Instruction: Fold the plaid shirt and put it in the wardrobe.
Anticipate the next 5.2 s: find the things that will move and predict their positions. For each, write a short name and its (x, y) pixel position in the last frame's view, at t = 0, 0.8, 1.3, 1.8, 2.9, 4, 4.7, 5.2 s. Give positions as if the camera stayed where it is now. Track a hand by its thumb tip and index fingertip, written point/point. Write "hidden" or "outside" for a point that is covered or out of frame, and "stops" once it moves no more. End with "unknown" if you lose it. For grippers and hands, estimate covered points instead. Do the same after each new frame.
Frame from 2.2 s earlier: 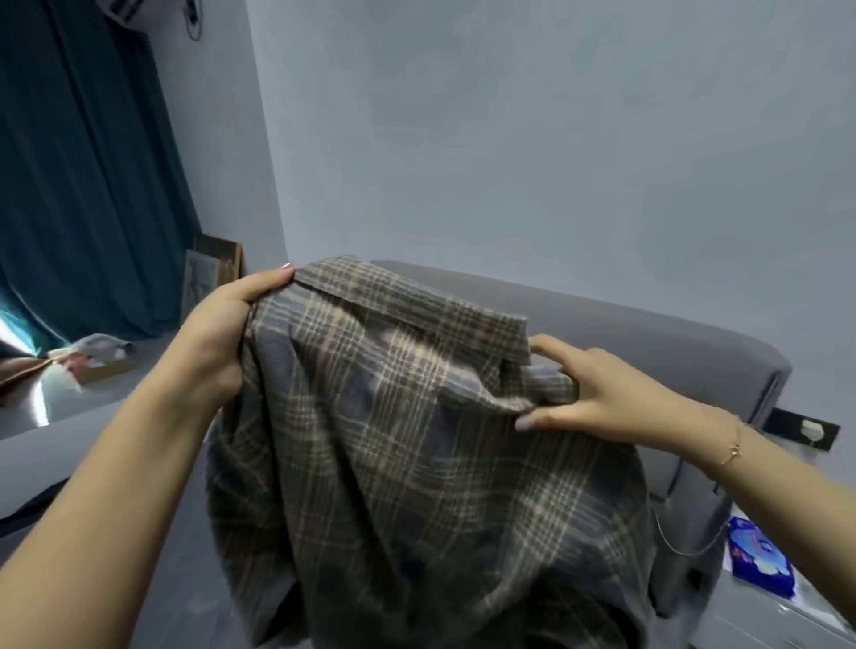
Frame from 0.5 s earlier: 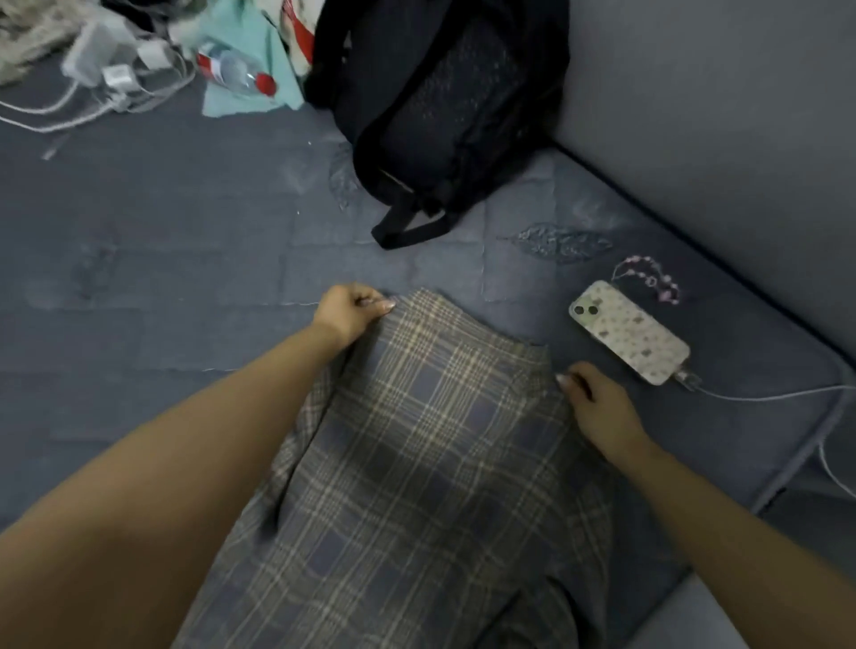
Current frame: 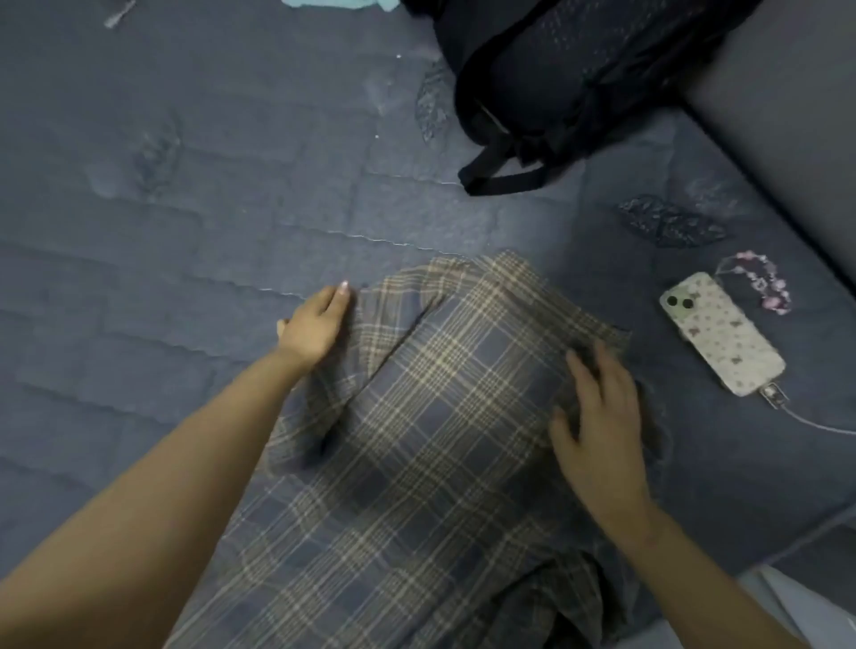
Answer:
gray and yellow plaid shirt: (421, 488) (332, 492) (348, 473) (330, 493) (271, 530) (337, 557) (346, 601) (357, 554)
left hand: (345, 287)/(347, 295) (95, 346)/(100, 327) (232, 426)/(209, 399) (123, 530)/(96, 529) (39, 574)/(29, 557) outside outside outside
right hand: (563, 412)/(576, 357) (302, 300)/(308, 291) (305, 339)/(281, 329) (237, 439)/(223, 394) (209, 610)/(193, 547) outside/(617, 607) outside (651, 608)/(667, 595)

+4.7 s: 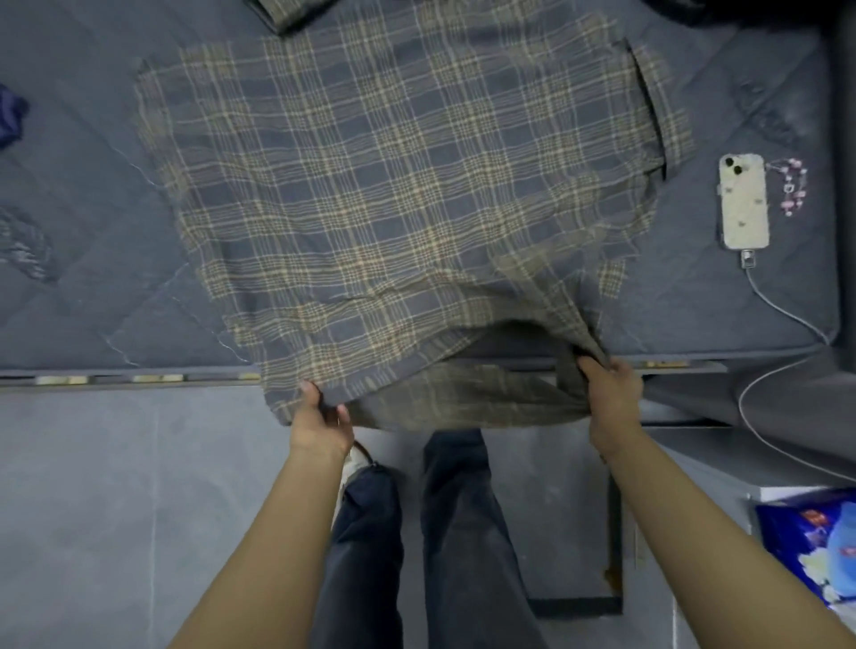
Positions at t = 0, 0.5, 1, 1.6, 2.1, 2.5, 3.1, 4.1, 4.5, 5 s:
gray and yellow plaid shirt: (415, 194) (415, 198) (426, 194) (433, 217) (443, 186) (421, 117) (402, 123) (423, 132) (428, 105) (442, 86)
left hand: (315, 374)/(328, 370) (339, 362)/(352, 373) (312, 389)/(310, 387) (340, 438)/(353, 427) (291, 353)/(312, 341) (234, 230)/(205, 234) (269, 277)/(253, 298) (486, 275)/(481, 277) (538, 283)/(537, 278) (354, 74)/(347, 71)
right hand: (581, 358)/(578, 357) (592, 335)/(603, 339) (646, 300)/(630, 301) (608, 326)/(602, 332) (651, 280)/(640, 285) (605, 116)/(609, 119) (467, 208)/(505, 159) (533, 216)/(534, 230) (562, 106)/(530, 116) (521, 118)/(504, 117)

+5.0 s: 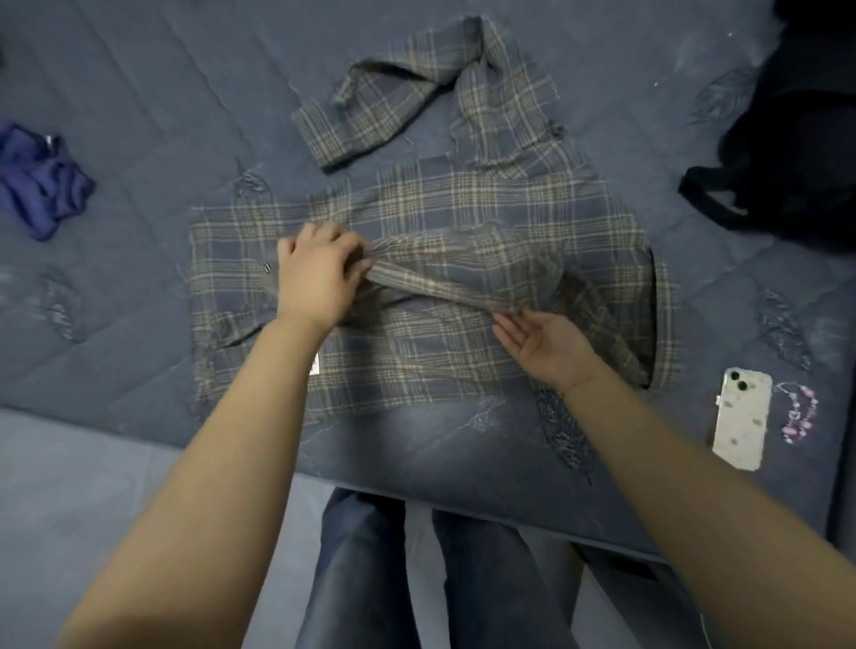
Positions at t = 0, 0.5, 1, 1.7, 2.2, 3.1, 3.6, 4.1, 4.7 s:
gray and yellow plaid shirt: (448, 274) (437, 267) (436, 267) (445, 273) (441, 273) (440, 280) (432, 281) (417, 280) (384, 272)
left hand: (365, 259)/(361, 249) (401, 259)/(407, 275) (379, 265)/(386, 271) (310, 235)/(349, 231) (261, 359)/(283, 344) (231, 365)/(245, 365) (218, 337)/(190, 347) (227, 360)/(213, 366) (166, 340)/(170, 368)
right hand: (520, 311)/(504, 307) (549, 278)/(541, 286) (619, 334)/(601, 339) (542, 280)/(522, 295) (579, 338)/(561, 344) (533, 334)/(530, 335) (542, 359)/(534, 360) (417, 311)/(417, 291) (416, 273)/(422, 261)

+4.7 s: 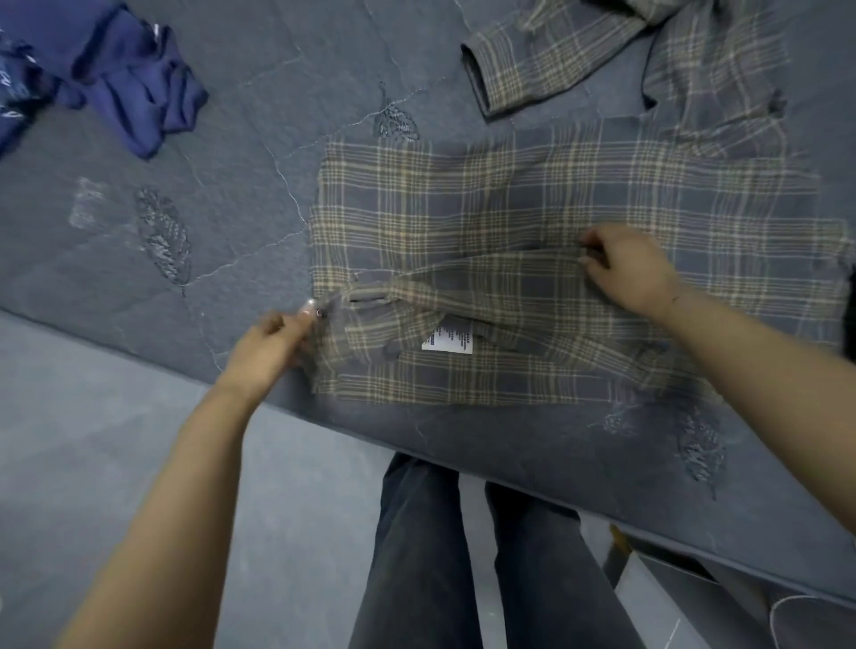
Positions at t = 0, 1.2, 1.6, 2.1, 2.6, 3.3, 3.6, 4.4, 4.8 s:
gray and yellow plaid shirt: (568, 254) (567, 275) (578, 274) (592, 277) (611, 280) (610, 284) (606, 284) (590, 274) (569, 278)
left hand: (310, 300)/(310, 332) (314, 350)/(312, 359) (306, 355)/(252, 338) (599, 397)/(631, 344) (653, 403)/(659, 364) (496, 380)/(476, 317) (485, 354)/(462, 319) (516, 272)/(514, 238) (436, 175)/(433, 146)
right hand: (585, 256)/(587, 242) (491, 343)/(485, 327) (533, 394)/(528, 357) (736, 396)/(698, 398) (771, 403)/(779, 417) (743, 389)/(725, 398) (731, 374)/(759, 392) (621, 265)/(626, 237) (614, 149)/(619, 135)

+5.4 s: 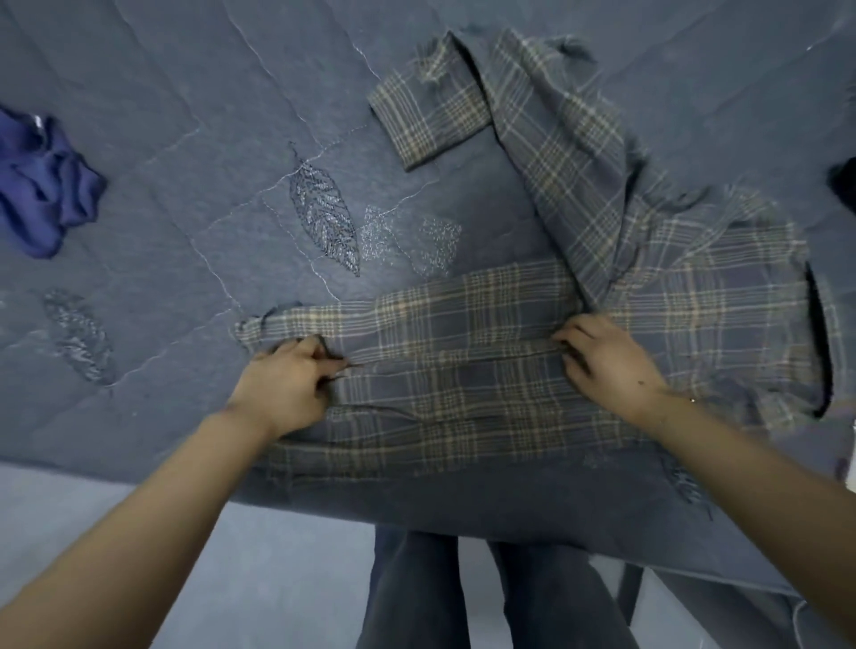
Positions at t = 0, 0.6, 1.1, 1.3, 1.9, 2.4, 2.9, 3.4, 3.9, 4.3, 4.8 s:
gray and yellow plaid shirt: (555, 341) (578, 340) (590, 343) (635, 338) (593, 358) (605, 358) (576, 361) (635, 373) (562, 363) (544, 368) (532, 375)
left hand: (334, 384)/(354, 357) (589, 134)/(589, 103) (553, 145)/(554, 122) (581, 232)/(571, 215) (575, 335)/(555, 260) (496, 346)/(490, 328) (475, 301)/(464, 278) (511, 403)/(457, 414) (390, 335)/(360, 338) (386, 353)/(372, 339) (320, 341)/(297, 319)
right hand: (570, 359)/(558, 340) (711, 203)/(720, 166) (695, 212)/(703, 217) (770, 246)/(776, 255) (707, 334)/(698, 284) (751, 329)/(714, 324) (729, 316)/(719, 332) (750, 320)/(742, 330) (628, 312)/(630, 285) (661, 392)/(646, 341) (469, 462)/(489, 456)

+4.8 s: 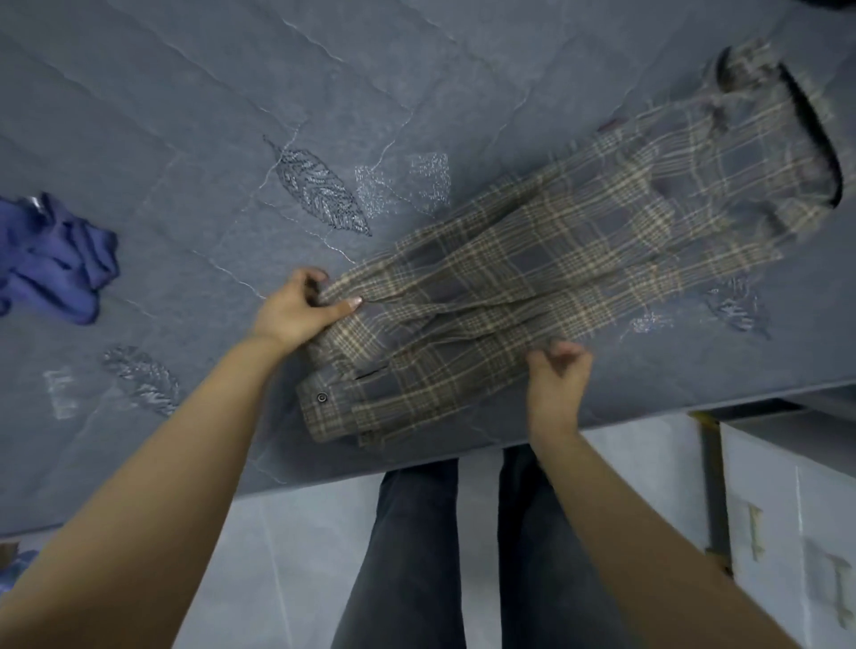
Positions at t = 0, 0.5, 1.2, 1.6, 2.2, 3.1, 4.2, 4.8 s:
gray and yellow plaid shirt: (562, 261) (556, 264) (729, 194) (715, 191) (709, 195) outside (568, 227) (565, 230)
left hand: (361, 303)/(331, 295) (360, 312)/(331, 295) (681, 103)/(681, 103) (760, 75)/(753, 55) (727, 88)/(705, 82) outside (439, 231)/(434, 237) (417, 249)/(428, 256)
right hand: (534, 358)/(550, 346) (416, 354)/(436, 374) (717, 299)/(702, 286) (781, 268)/(777, 253) (785, 215)/(788, 227) outside (581, 337)/(579, 339) (596, 332)/(587, 342)

